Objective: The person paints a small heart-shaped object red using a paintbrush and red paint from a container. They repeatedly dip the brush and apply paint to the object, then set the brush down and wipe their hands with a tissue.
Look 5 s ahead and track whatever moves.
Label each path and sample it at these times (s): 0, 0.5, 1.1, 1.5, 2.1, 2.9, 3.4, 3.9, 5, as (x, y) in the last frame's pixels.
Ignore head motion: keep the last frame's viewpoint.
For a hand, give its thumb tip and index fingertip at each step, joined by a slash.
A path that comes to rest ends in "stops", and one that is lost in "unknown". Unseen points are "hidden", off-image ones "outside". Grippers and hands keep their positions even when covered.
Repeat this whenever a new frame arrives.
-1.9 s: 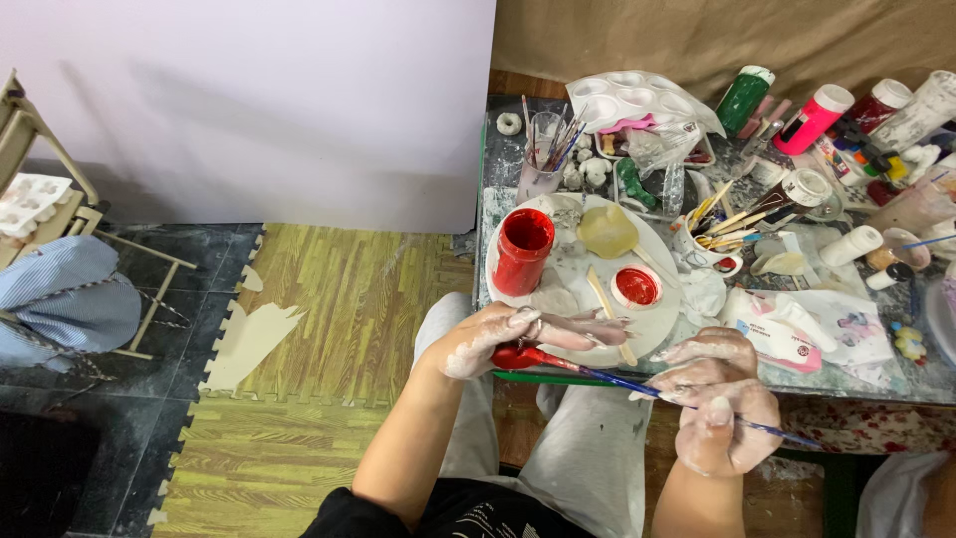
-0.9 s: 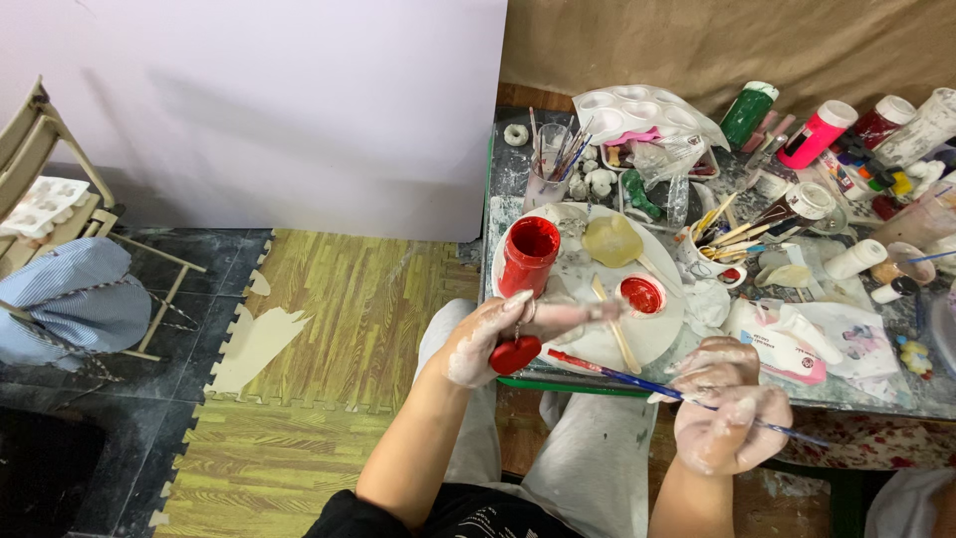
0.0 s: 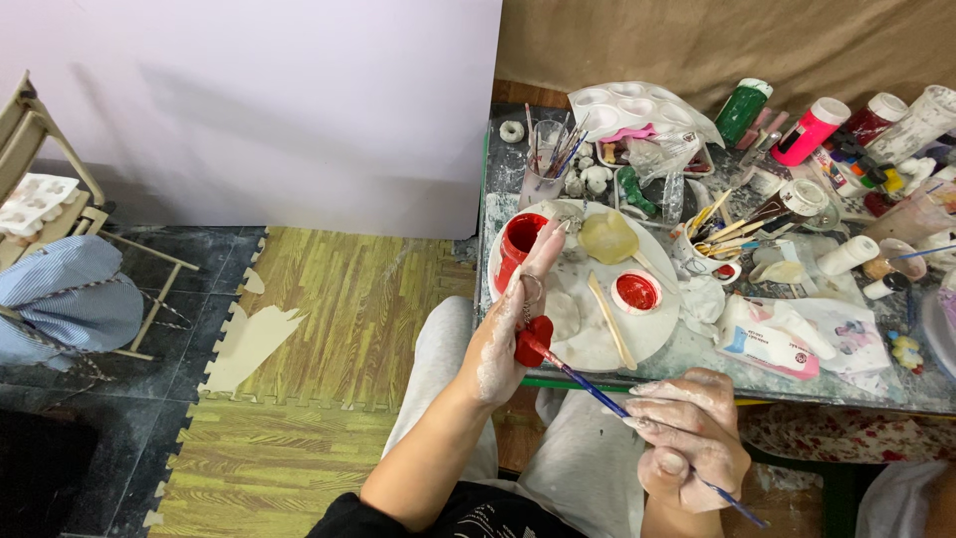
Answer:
red heart keychain: (533, 341) (538, 335) (539, 319) (536, 312) (543, 316) (557, 327) (552, 326) (548, 325) (543, 312)
blue-handled paintbrush: (636, 424) (648, 422) (625, 425) (621, 421) (692, 405) (696, 365) (711, 370) (670, 382) (661, 425)
left hand: (516, 281)/(561, 240) (516, 275)/(545, 230) (486, 275)/(502, 228) (475, 277)/(489, 224) (479, 293)/(494, 228) (515, 291)/(550, 236) (508, 291)/(538, 233) (483, 278)/(521, 225) (488, 282)/(509, 224)
right hand: (669, 448)/(662, 424) (682, 446)/(678, 426) (653, 455)/(646, 434) (638, 439)/(636, 431) (751, 427)/(738, 423) (728, 358)/(726, 370) (739, 357)/(735, 363) (711, 378)/(693, 380) (685, 418)/(686, 424)

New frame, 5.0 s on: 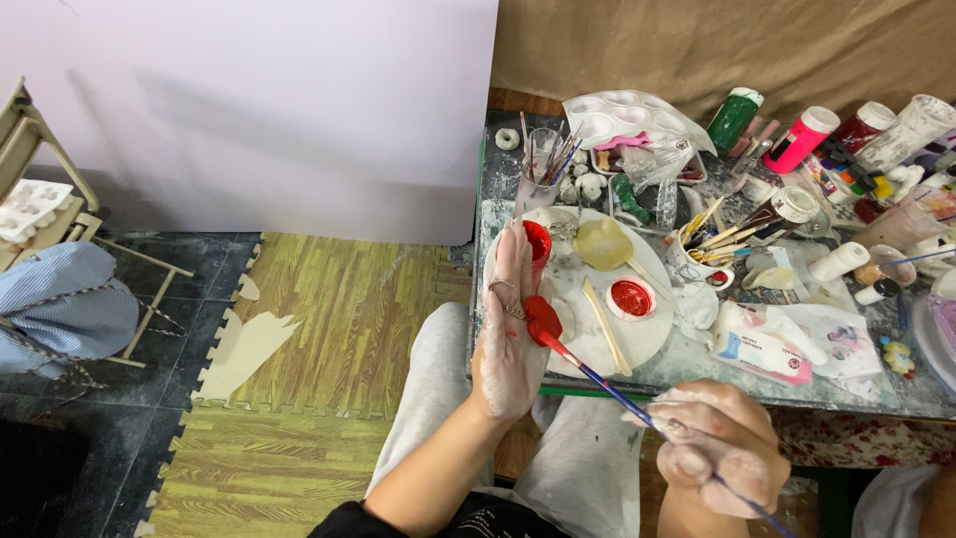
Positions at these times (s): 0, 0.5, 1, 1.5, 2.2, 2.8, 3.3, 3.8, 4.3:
red heart keychain: (542, 318) (535, 318) (521, 306) (526, 300) (540, 303) (543, 312) stops
blue-handled paintbrush: (660, 430) (626, 436) (649, 432) (659, 413) (677, 400) (678, 377) (695, 376) (687, 357) (696, 406)
left hand: (487, 288)/(508, 230) (500, 306)/(502, 245) (446, 269)/(461, 221) (456, 266)/(477, 219) (471, 269)/(508, 225) (480, 277)/(514, 234) (484, 278)/(521, 233) (486, 279)/(524, 237) (493, 281)/(535, 241)
right hand: (684, 424)/(684, 430) (621, 432)/(649, 434) (667, 434)/(676, 431) (690, 412)/(690, 413) (699, 408)/(701, 407) (715, 389)/(709, 386) (748, 373)/(726, 383) (739, 352)/(722, 368) (786, 421)/(758, 415)

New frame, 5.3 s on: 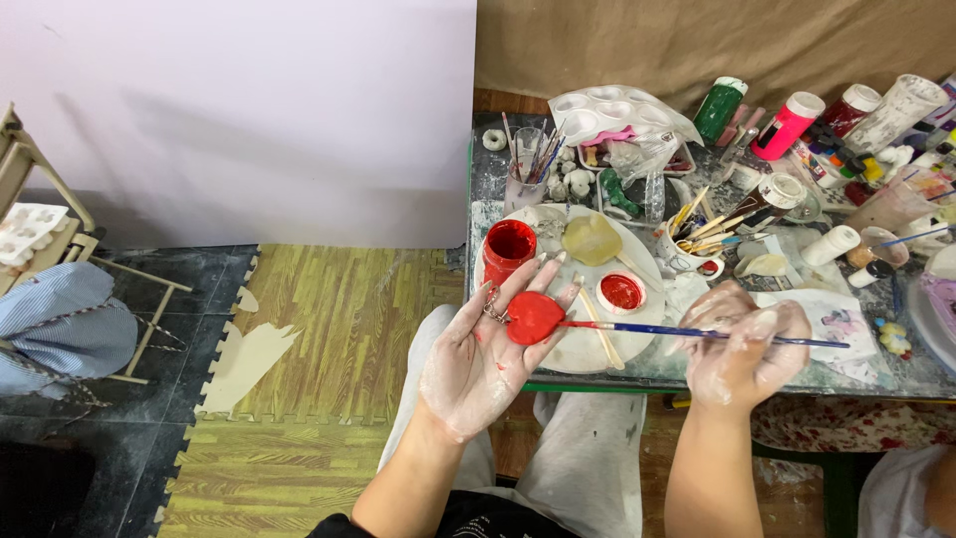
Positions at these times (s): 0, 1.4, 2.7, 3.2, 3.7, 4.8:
red heart keychain: (533, 317) (533, 329) (514, 325) (516, 330) (518, 334) (526, 339)
blue-handled paintbrush: (698, 333) (706, 324) (685, 289) (673, 314) (687, 302) (637, 438)
left hand: (480, 287)/(535, 257) (488, 295)/(548, 277) (473, 296)/(528, 273) (475, 297)/(528, 274) (476, 304)/(527, 281) (478, 285)/(528, 268)
right hand: (756, 321)/(742, 331) (747, 317)/(751, 314) (723, 261)/(724, 287) (710, 280)/(718, 296) (728, 273)/(730, 302) (673, 435)/(677, 435)

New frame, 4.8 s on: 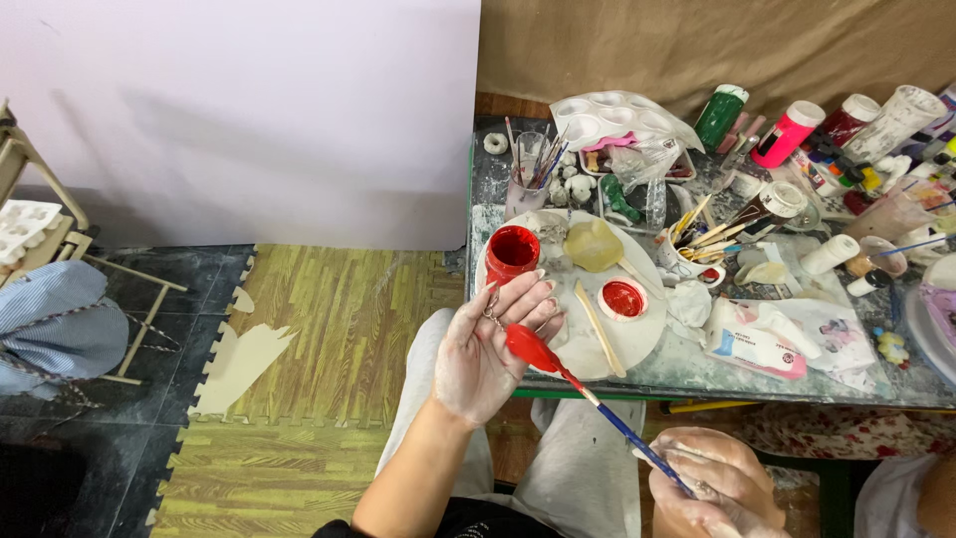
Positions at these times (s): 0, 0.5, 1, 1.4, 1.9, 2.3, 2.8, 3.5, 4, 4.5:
red heart keychain: (530, 347) (545, 348) (515, 375) (520, 369) (456, 324) (457, 316) (458, 320) (476, 326) (483, 333) (486, 334)
blue-handled paintbrush: (642, 447) (708, 446) (697, 446) (634, 453) (654, 289) (593, 230) (615, 224) (585, 374) (607, 388) (596, 410)
left hand: (482, 291)/(533, 275) (500, 293)/(555, 288) (515, 292)/(573, 289) (507, 288)/(566, 278) (427, 271)/(460, 244) (428, 267)/(457, 241) (430, 268)/(462, 242) (443, 267)/(481, 239) (441, 278)/(486, 246) (437, 281)/(484, 248)
right hand: (678, 445)/(682, 444) (775, 479)/(798, 458) (762, 483)/(815, 465) (691, 488)/(707, 473) (669, 283)/(678, 287) (568, 211)/(588, 230) (592, 201)/(613, 225) (621, 353)/(615, 371) (649, 371)/(634, 392) (638, 397)/(620, 420)

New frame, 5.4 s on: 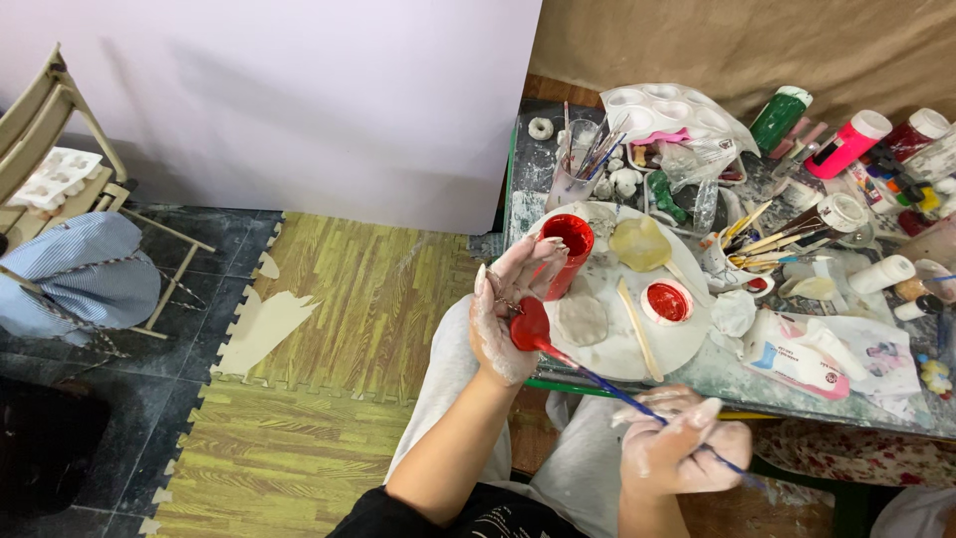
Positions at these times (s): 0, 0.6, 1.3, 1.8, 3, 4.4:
red heart keychain: (529, 324) (531, 329) (534, 342) (536, 344) (537, 339) (545, 336)
blue-handled paintbrush: (648, 412) (652, 416) (657, 395) (646, 404) (673, 413) (650, 444)
left hand: (480, 284)/(527, 242) (482, 287)/(528, 245) (489, 291)/(539, 264) (489, 292)/(544, 267) (492, 295)/(552, 264) (523, 315)/(557, 263)
right hand: (704, 400)/(687, 428) (697, 399)/(678, 425) (706, 388)/(687, 405) (703, 392)/(688, 406) (742, 408)/(711, 428) (690, 449)/(660, 445)

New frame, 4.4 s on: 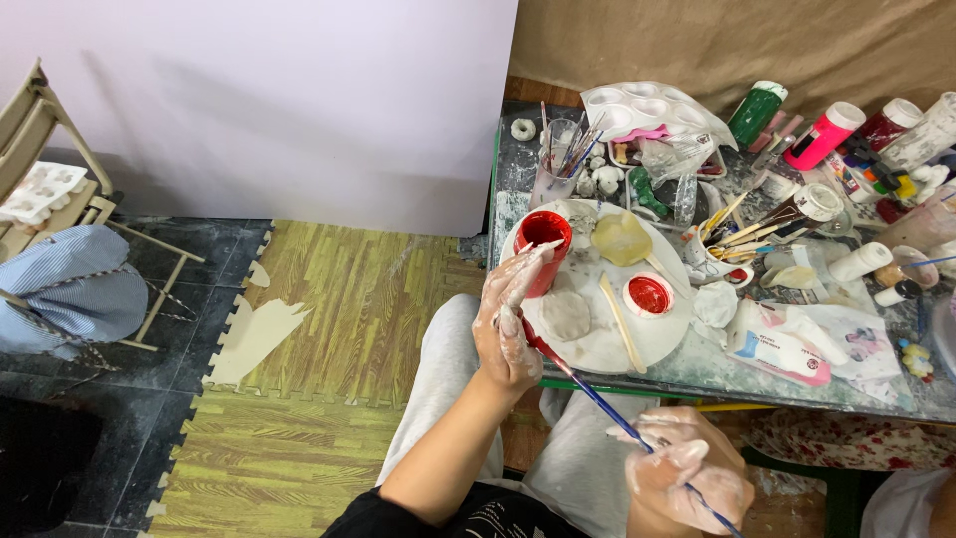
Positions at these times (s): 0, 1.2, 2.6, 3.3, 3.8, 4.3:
red heart keychain: (529, 332) (522, 324) (526, 329) (536, 330) (552, 309) (613, 306)
blue-handled paintbrush: (633, 433) (641, 424) (667, 418) (659, 414) (634, 430) (692, 409)
left hand: (506, 312)/(539, 260) (470, 270)/(507, 229) (489, 263)/(527, 230) (502, 262)/(546, 230) (530, 243)/(567, 220) (611, 239)/(653, 228)
right hand: (671, 436)/(644, 434) (688, 422)/(682, 429) (721, 416)/(710, 428) (685, 433)/(685, 433) (675, 431)/(657, 433) (714, 419)/(709, 418)

